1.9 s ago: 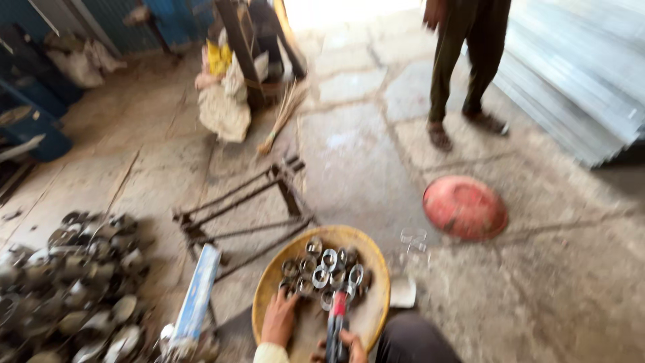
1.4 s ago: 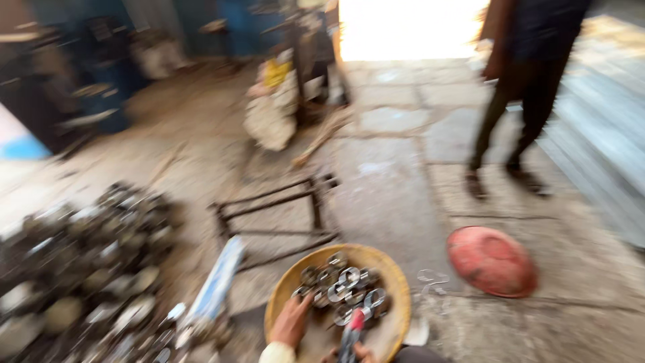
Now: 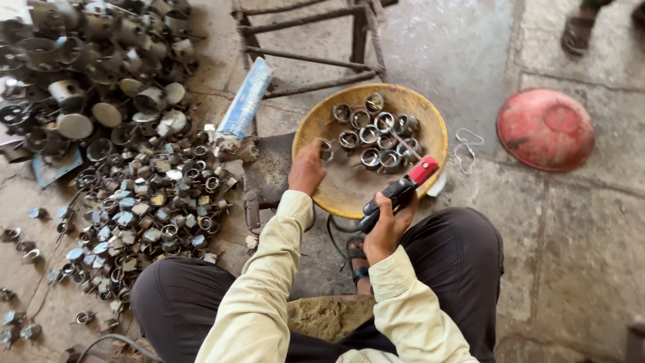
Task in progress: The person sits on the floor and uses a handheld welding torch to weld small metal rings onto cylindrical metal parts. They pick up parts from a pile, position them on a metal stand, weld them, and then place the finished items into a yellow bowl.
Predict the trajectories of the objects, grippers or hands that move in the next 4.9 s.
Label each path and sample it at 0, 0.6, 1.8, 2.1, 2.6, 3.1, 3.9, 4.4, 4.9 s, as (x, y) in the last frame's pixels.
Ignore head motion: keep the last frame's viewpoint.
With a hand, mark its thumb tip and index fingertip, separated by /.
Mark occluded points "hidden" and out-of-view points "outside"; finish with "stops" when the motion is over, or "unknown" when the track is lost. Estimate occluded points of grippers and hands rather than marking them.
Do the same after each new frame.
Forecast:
red and black welding electrode holder: (399, 191) (436, 206) (355, 217) (325, 222) (316, 211) (312, 212) (308, 209) stops
small metal cup with stem: (324, 150) (316, 155) (267, 209) (265, 196) (262, 184) (271, 179) stops
left hand: (319, 162)/(320, 139) (317, 162)/(312, 151) (261, 203)/(249, 196) (262, 195)/(260, 188) (250, 191)/(250, 184) (257, 192)/(258, 183) (250, 194)/(257, 186) stops
right hand: (380, 198)/(405, 181) (421, 207)/(451, 199) (344, 223)/(360, 202) (312, 229)/(323, 210) (298, 227)/(323, 199) (294, 229)/(323, 200) (290, 230)/(318, 198) stops

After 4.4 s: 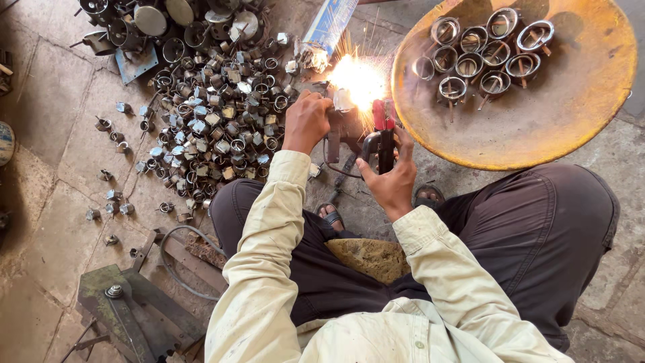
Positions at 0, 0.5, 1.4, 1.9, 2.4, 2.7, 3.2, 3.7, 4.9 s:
red and black welding electrode holder: (382, 139) (382, 137) (382, 139) (390, 136) (384, 138) (383, 138) (383, 137) (407, 127) (530, 136)
small metal cup with stem: (343, 100) (343, 99) (344, 99) (343, 99) (345, 99) (346, 99) (346, 99) (345, 99) (206, 88)
small metal cup with stem: (422, 69) (422, 69) (422, 69) (422, 69) (422, 69) (422, 69) (422, 69) (422, 69) (405, 76)
left hand: (323, 111)/(330, 106) (321, 114)/(329, 106) (320, 114)/(326, 111) (321, 110)/(330, 104) (321, 114)/(330, 105) (323, 118)/(330, 106) (323, 114)/(330, 106) (324, 112)/(329, 108) (412, 104)/(420, 103)
right hand: (359, 161)/(396, 126) (362, 158)/(399, 124) (360, 161)/(395, 127) (364, 158)/(406, 125) (361, 160)/(400, 128) (361, 161)/(399, 129) (360, 160)/(397, 128) (382, 147)/(426, 119) (517, 139)/(553, 125)

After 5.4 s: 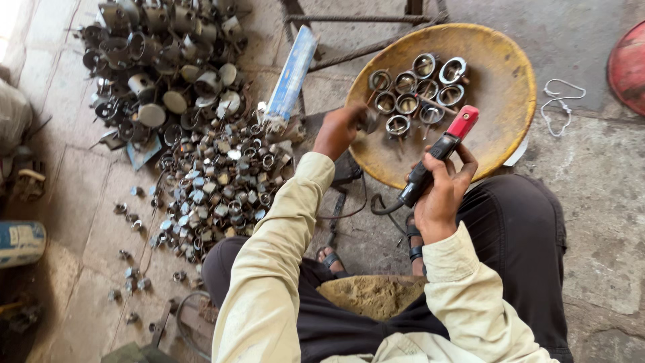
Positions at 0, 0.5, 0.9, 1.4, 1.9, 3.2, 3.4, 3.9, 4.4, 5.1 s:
red and black welding electrode holder: (440, 153) (375, 167) (348, 179) (343, 179) stops
small metal cup with stem: (367, 120) (308, 151) (308, 153) (309, 150) stops
left hand: (355, 121)/(364, 107) (292, 151)/(292, 149) (295, 161)/(298, 153) stops
right hand: (429, 158)/(455, 143) (358, 179)/(387, 156) (331, 196)/(361, 166) (328, 199)/(354, 169) stops

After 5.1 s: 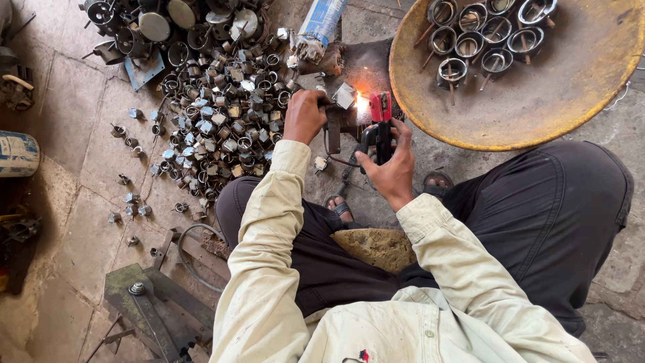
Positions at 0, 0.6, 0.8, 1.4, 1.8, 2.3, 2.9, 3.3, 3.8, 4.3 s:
red and black welding electrode holder: (379, 131) (389, 128) (393, 126) (405, 121) (503, 113) (518, 113) (494, 114) (414, 131) (394, 133) (392, 128)
small metal cup with stem: (345, 96) (345, 97) (345, 99) (258, 67) (259, 103) (259, 103) hidden hidden hidden hidden
small metal cup with stem: (442, 40) (442, 40) (442, 40) (442, 40) (442, 40) (443, 45) (385, 83) (349, 100) (356, 95) (355, 94)
left hand: (323, 107)/(325, 101) (324, 107)/(324, 101) (325, 111)/(328, 100) (247, 88)/(242, 73) (389, 100)/(406, 79) (435, 65)/(448, 45) (368, 83)/(366, 77) (331, 108)/(330, 101) (335, 104)/(335, 96) (334, 109)/(335, 93)
right hand: (358, 154)/(392, 120) (364, 148)/(403, 117) (368, 146)/(408, 116) (382, 142)/(426, 112) (479, 120)/(527, 101) (500, 116)/(539, 104) (476, 116)/(514, 102) (395, 142)/(433, 113) (374, 151)/(411, 117) (370, 151)/(406, 116)

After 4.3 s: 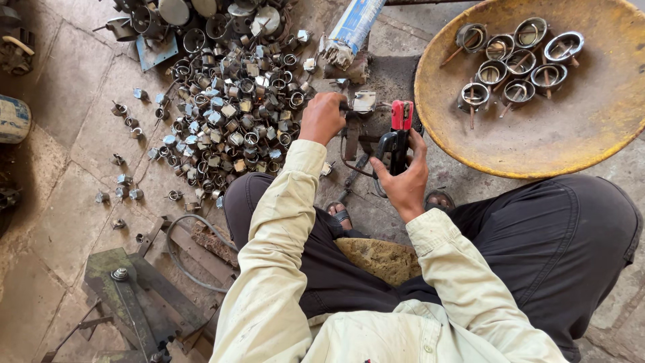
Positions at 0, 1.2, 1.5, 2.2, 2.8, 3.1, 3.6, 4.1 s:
red and black welding electrode holder: (397, 140) (396, 141) (396, 140) (395, 140) (412, 135) (416, 137) (432, 132) (533, 144)
small metal cup with stem: (364, 102) (362, 104) (363, 102) (363, 104) (363, 102) (365, 102) (355, 99) (251, 117)
left hand: (340, 114)/(344, 98) (341, 115)/(348, 103) (340, 115)/(348, 101) (341, 114)/(349, 101) (341, 114)/(346, 98) (344, 112)/(347, 100) (333, 106)/(334, 101) (337, 110)/(334, 83)
right hand: (373, 160)/(412, 129) (372, 159)/(411, 128) (374, 159)/(411, 128) (373, 158)/(410, 128) (390, 151)/(430, 124) (394, 151)/(432, 125) (416, 144)/(452, 120) (525, 144)/(546, 132)

